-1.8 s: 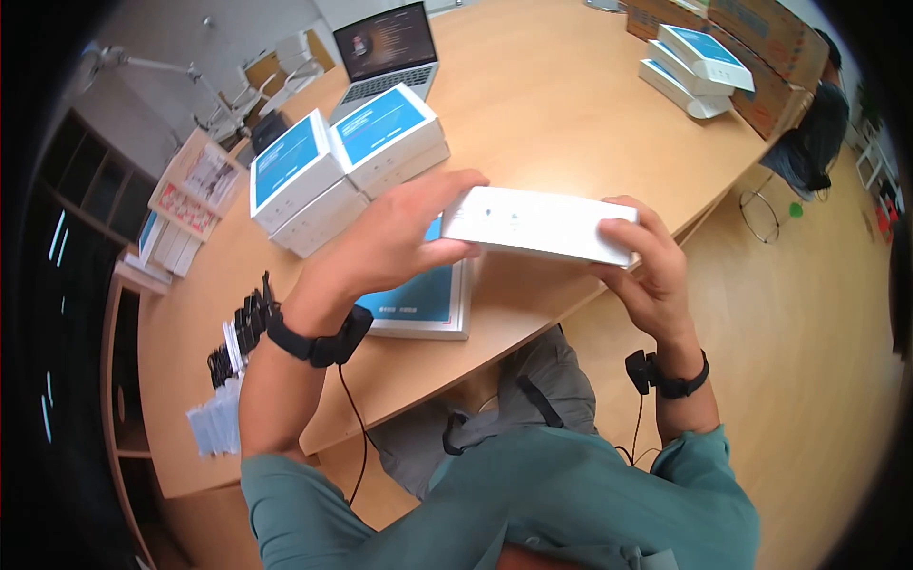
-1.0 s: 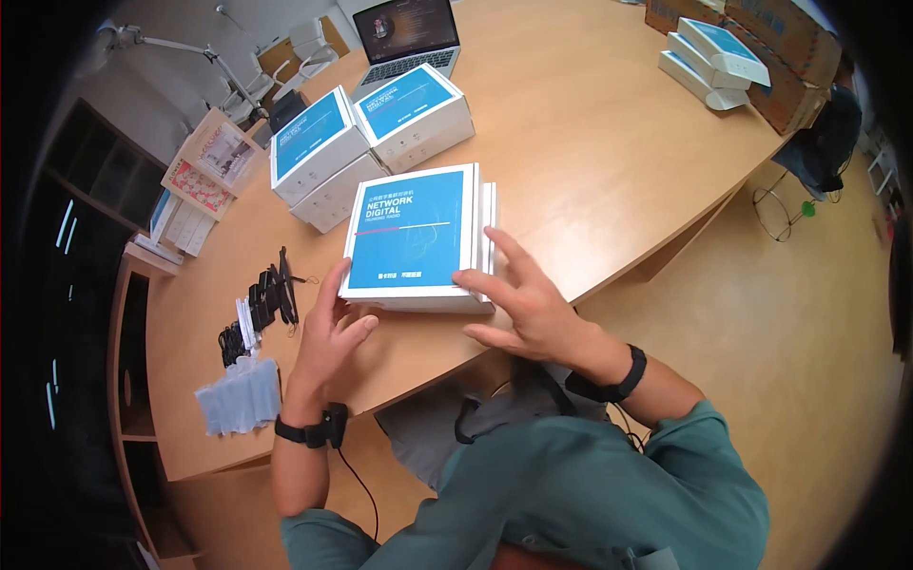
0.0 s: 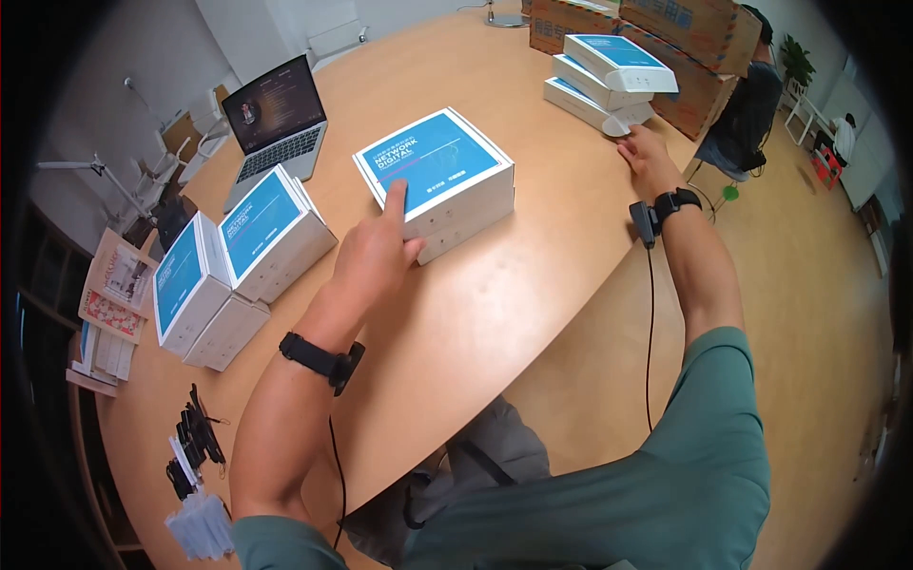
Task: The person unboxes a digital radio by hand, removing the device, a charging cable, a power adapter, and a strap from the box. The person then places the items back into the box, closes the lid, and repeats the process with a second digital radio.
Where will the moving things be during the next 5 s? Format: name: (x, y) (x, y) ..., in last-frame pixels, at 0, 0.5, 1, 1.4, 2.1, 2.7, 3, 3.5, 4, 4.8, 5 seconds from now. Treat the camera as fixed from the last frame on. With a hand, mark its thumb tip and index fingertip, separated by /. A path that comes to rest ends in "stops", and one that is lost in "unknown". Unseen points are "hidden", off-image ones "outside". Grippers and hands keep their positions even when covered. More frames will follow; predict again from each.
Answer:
blue and white radio box: (434, 165) (425, 143) (408, 119) (398, 126) (398, 126) (388, 127) (394, 118) (435, 92) (424, 101) stops
blue and white radio box: (456, 225) (446, 193) (430, 161) (402, 166) (402, 166) (388, 170) (382, 165) (432, 135) (456, 133) stops
blue and white radio box: (619, 61) (607, 69) (599, 141) (519, 245) (388, 321) (399, 297) (399, 297) (409, 288) (391, 276) (378, 300) (371, 318)
blue and white radio box: (599, 87) (584, 99) (555, 188) (464, 291) (378, 352) (407, 287) stops
blue and white radio box: (591, 110) (568, 118) (547, 226) (454, 330) (341, 427) (404, 440) stops
left hand: (416, 245)/(398, 187) (412, 206)/(395, 157) (404, 172)/(381, 131) (389, 209)/(384, 190) (298, 294)/(317, 271) (314, 364)/(282, 303) (349, 409)/(290, 339) (428, 438)/(427, 386) (320, 410)/(321, 385) (171, 296)/(185, 270) (177, 291)/(184, 256)
right hand: (624, 123)/(624, 123) (603, 129)/(603, 128) (617, 251)/(609, 232) (544, 362)/(549, 324) (515, 386)/(521, 342) (452, 146)/(424, 117) (408, 177)/(385, 179) (452, 152)/(433, 140) (500, 297)/(468, 229) (488, 336)/(484, 265) (443, 356)/(402, 312)

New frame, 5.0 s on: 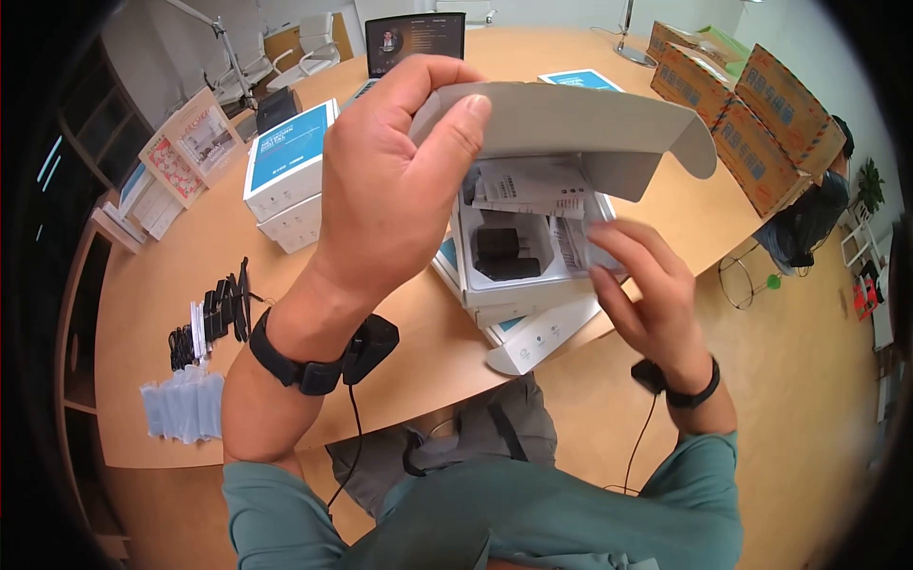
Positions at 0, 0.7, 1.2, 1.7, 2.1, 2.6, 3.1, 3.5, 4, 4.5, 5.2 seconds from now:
blue and white radio box: (539, 228) (540, 229) (545, 240) (556, 226) (378, 336) (324, 371) (322, 371) (289, 402) (333, 385) (300, 372) (295, 371)
left hand: (488, 103)/(480, 89) (481, 97)/(479, 87) (479, 201)/(480, 164) (490, 306)/(502, 245) (337, 429)/(303, 387) (305, 429)/(287, 404) (289, 428)/(278, 395) (228, 403)/(209, 353) (321, 367)/(347, 351) (221, 350)/(230, 319) (225, 344)/(224, 318)
right hand: (598, 271)/(600, 220) (569, 181)/(547, 159) (644, 261)/(649, 239) (641, 266)/(619, 241) (491, 391)/(480, 321) (423, 396)/(394, 362) (424, 405)/(380, 381) (373, 402)/(343, 343) (361, 394)/(342, 319) (365, 385)/(342, 312) (358, 384)/(327, 303)

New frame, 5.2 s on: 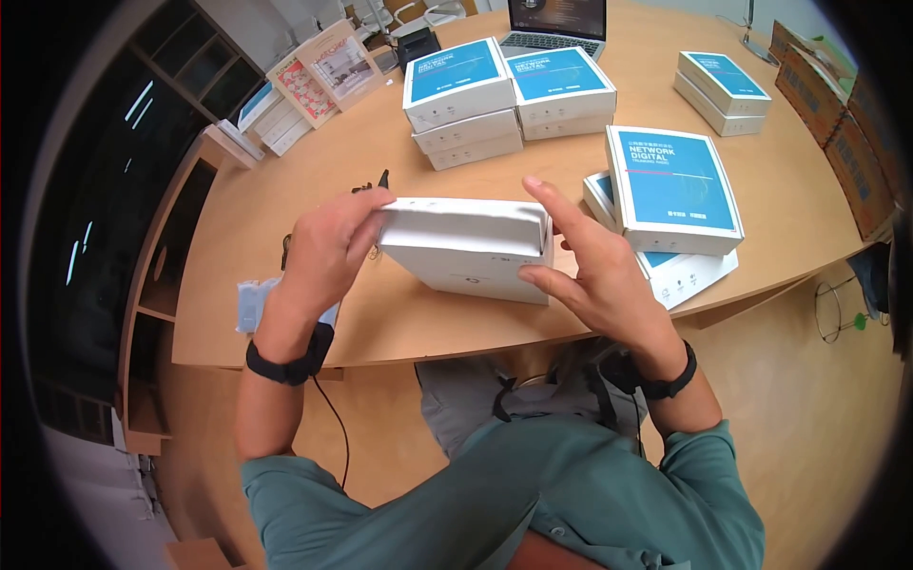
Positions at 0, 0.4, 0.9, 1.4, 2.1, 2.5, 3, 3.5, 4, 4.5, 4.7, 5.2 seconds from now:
blue and white radio box: (468, 249) (454, 266) (609, 229) (830, 181) (812, 202) stops
blue and white radio box: (672, 187) (672, 187) (672, 187) (672, 187) (677, 188) (671, 168) (497, 270) (487, 258) (823, 175) (820, 189) stops
blue and white radio box: (663, 266) (663, 266) (663, 266) (663, 266) (663, 266) (663, 266) (663, 266) (663, 266) (663, 266) (662, 214) (659, 212) (634, 230)
left hand: (379, 223)/(385, 198) (397, 308)/(397, 235) (475, 338)/(462, 311) (534, 314)/(536, 261) (635, 238)/(625, 193) (629, 265)/(632, 190) (453, 334)/(429, 286) (449, 333)/(410, 306) (506, 323)/(505, 290) (664, 304)/(701, 259) (657, 277)/(677, 253) (608, 152)/(615, 135)
right hand: (528, 275)/(528, 182) (537, 296)/(517, 257) (659, 300)/(656, 187) (859, 241)/(851, 226) (733, 228)/(736, 200) (729, 243)/(739, 203) (545, 313)/(556, 255) (571, 311)/(569, 273) (854, 215)/(856, 209) (796, 237)/(804, 222) (732, 264)/(737, 231) (687, 266)/(690, 246)

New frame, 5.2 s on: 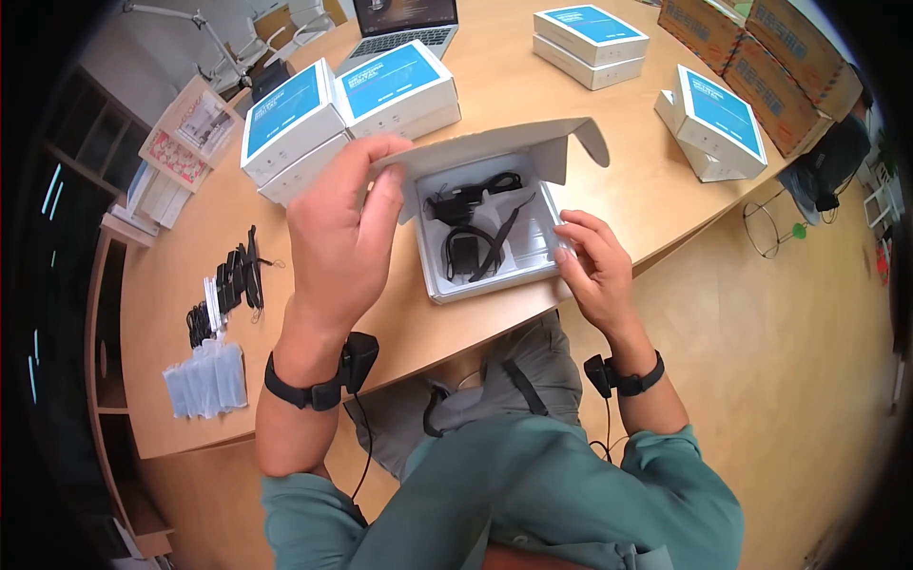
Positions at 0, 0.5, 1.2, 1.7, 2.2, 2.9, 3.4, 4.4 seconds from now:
blue and white radio box: (488, 228) (478, 224) (487, 225) (478, 238) (451, 238) (441, 237) (439, 244) (430, 237)
left hand: (390, 174)/(398, 149) (386, 159)/(385, 134) (410, 294)/(429, 251) (381, 305)/(411, 253) (412, 274)/(438, 260) (348, 241)/(326, 173) (329, 212)/(340, 192) (321, 184)/(323, 162)
right hand: (557, 252)/(556, 229) (552, 252)/(559, 232) (544, 280)/(560, 222) (536, 282)/(539, 231) (481, 283)/(484, 205) (512, 268)/(504, 207) (510, 276)/(508, 197) (497, 283)/(509, 161)

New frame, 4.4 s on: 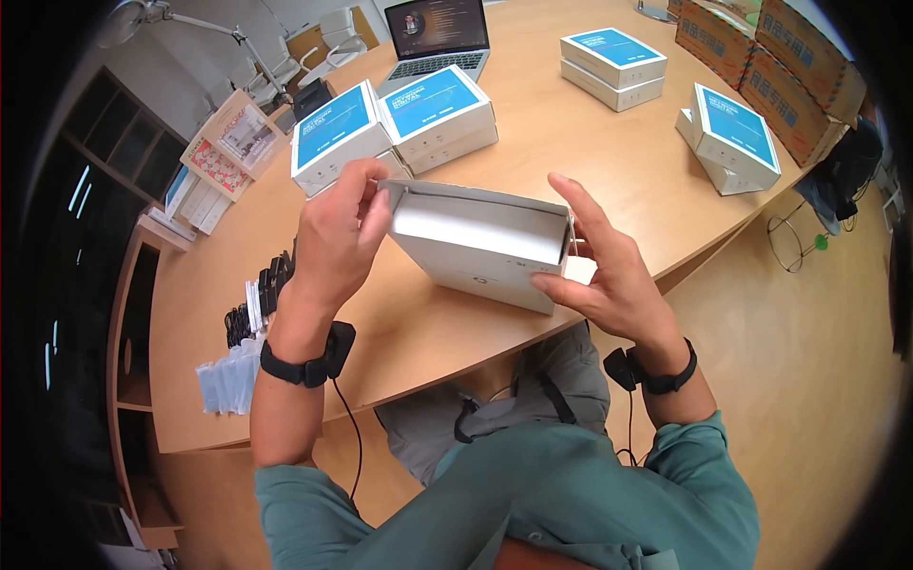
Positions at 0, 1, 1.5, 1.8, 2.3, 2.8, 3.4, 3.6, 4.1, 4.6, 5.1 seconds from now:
blue and white radio box: (718, 170) (718, 170) (718, 170) (718, 170) (718, 170) (718, 170) (718, 170) (718, 170) (718, 170) (723, 144) (731, 152)
blue and white radio box: (735, 133) (735, 133) (735, 133) (735, 133) (735, 133) (735, 133) (734, 133) (738, 127) (580, 200) (603, 187) (631, 169)
blue and white radio box: (479, 242) (497, 259) (506, 269) (475, 246) (480, 247) (531, 283) (575, 212) (574, 211) (574, 211) (586, 257) (613, 233)
left hand: (381, 192)/(384, 173) (524, 215)/(552, 199) (532, 229)/(565, 210) (374, 195)/(380, 153) (384, 230)/(395, 202) (447, 334)/(459, 265) (540, 295)/(547, 253) (541, 293)/(546, 253) (536, 298)/(509, 200) (566, 277)/(548, 187) (598, 251)/(578, 166)
right hand: (538, 282)/(548, 175) (534, 279)/(536, 183) (531, 272)/(543, 174) (537, 267)/(545, 177) (542, 273)/(533, 220) (614, 305)/(603, 240) (773, 143)/(787, 157) (771, 153)/(760, 168) (649, 187)/(648, 206) (718, 167)/(735, 136) (751, 153)/(767, 149)

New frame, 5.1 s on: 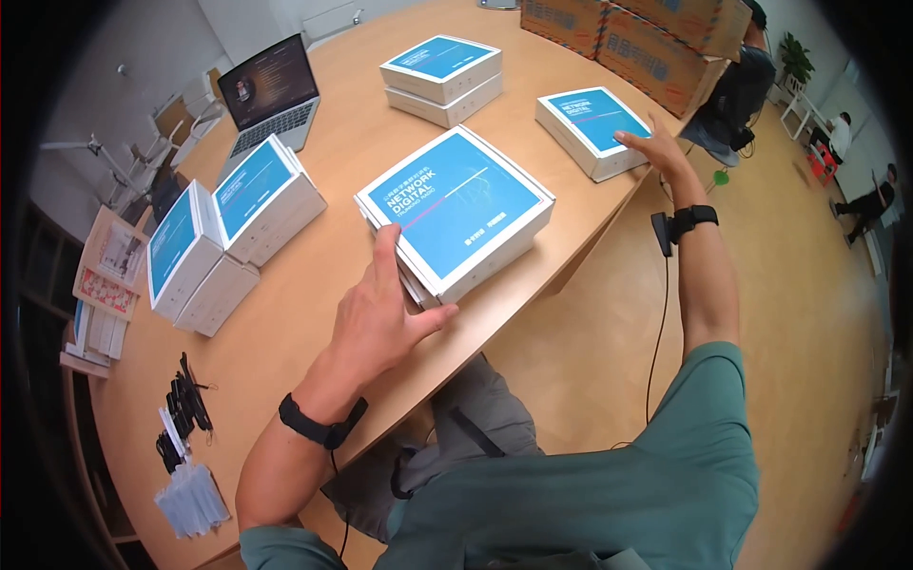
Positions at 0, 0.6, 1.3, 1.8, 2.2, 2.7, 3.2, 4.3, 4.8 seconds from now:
blue and white radio box: (441, 64) (441, 64) (441, 64) (441, 64) (441, 64) (441, 64) (441, 64) (440, 60) (452, 41)
blue and white radio box: (444, 107) (444, 107) (444, 107) (444, 107) (444, 107) (444, 107) (444, 107) (427, 105) (443, 77)
blue and white radio box: (593, 131) (684, 176) (464, 260) (372, 277) stops
blue and white radio box: (456, 207) (530, 149) (569, 103) (565, 105) (565, 108) (562, 98) (582, 60) (560, 40) (560, 40)
blue and white radio box: (459, 281) (526, 214) (547, 156) (547, 156) (554, 160) (528, 134) (564, 92) (555, 71) (555, 71)
left hand: (442, 311)/(393, 226) (513, 232)/(473, 154) (406, 257)/(410, 220) (313, 282)/(314, 273) (315, 284)/(313, 281) (318, 314)/(299, 272) (346, 404)/(314, 336) (355, 402)/(329, 345) (355, 404)/(328, 350)
right hand: (616, 126)/(636, 114) (720, 203)/(721, 194) (552, 259)/(576, 204) (611, 99)/(618, 105) (612, 110)/(637, 109) (551, 150)/(533, 106) (592, 96)/(579, 65) (422, 106)/(402, 66) (449, 75)/(431, 46)

